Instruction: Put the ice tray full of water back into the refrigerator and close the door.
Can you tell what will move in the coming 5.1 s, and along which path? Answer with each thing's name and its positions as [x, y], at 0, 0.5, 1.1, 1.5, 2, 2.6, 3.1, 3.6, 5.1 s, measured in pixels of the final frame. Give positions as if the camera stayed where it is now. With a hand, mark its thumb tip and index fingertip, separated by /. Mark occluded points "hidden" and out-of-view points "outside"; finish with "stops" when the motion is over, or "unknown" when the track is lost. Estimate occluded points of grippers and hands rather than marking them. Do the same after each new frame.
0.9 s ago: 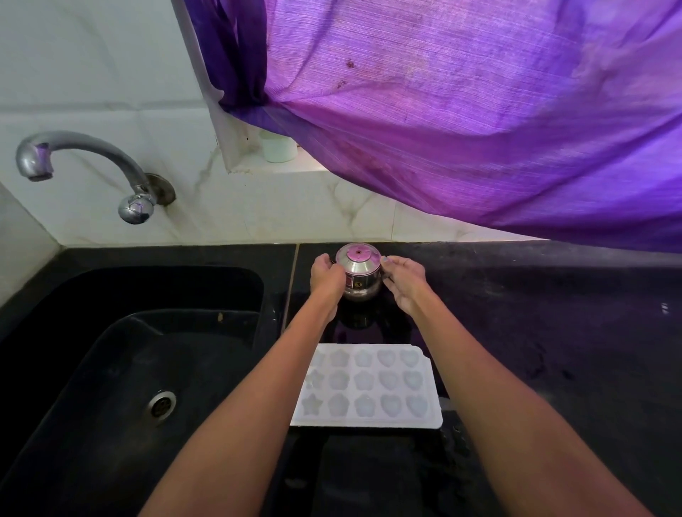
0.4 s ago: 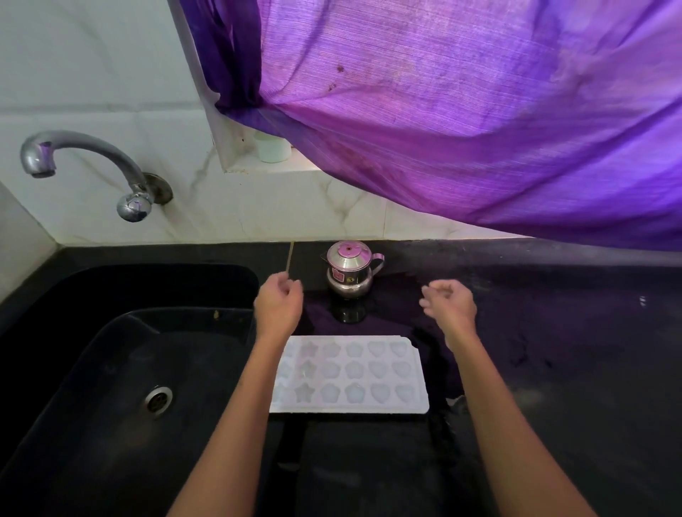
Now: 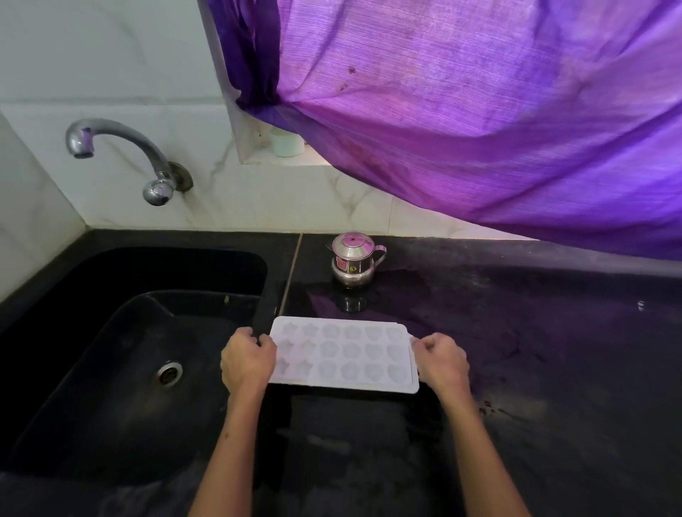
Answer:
white ice tray: [341, 354] [328, 364] outside outside hidden hidden hidden hidden hidden
left hand: [261, 339]/[263, 339] [251, 363]/[261, 361] outside unknown
right hand: [416, 337]/[415, 352] [405, 359]/[400, 353] [185, 466]/[170, 455] outside unknown

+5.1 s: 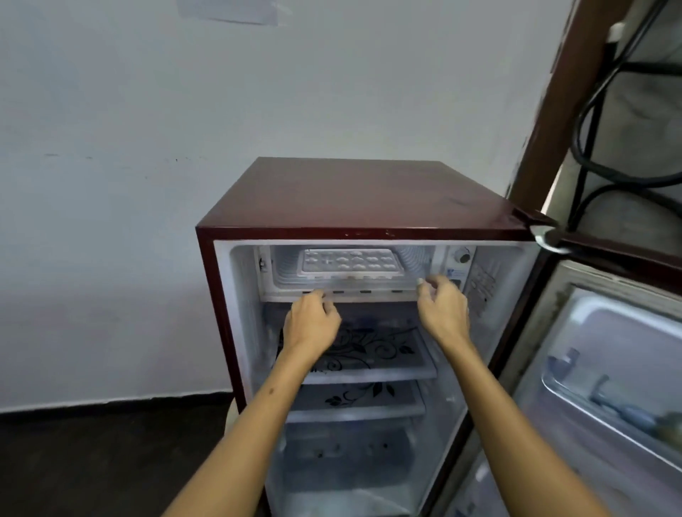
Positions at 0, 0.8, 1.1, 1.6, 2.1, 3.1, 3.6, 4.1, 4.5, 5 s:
maroon refrigerator door: [597, 400] [597, 400] [597, 400] outside outside outside [453, 472] [398, 405] [394, 379] [395, 367]
left hand: [327, 299]/[324, 288] [543, 508]/[520, 466] outside outside unknown
right hand: [422, 278]/[428, 274] outside unknown

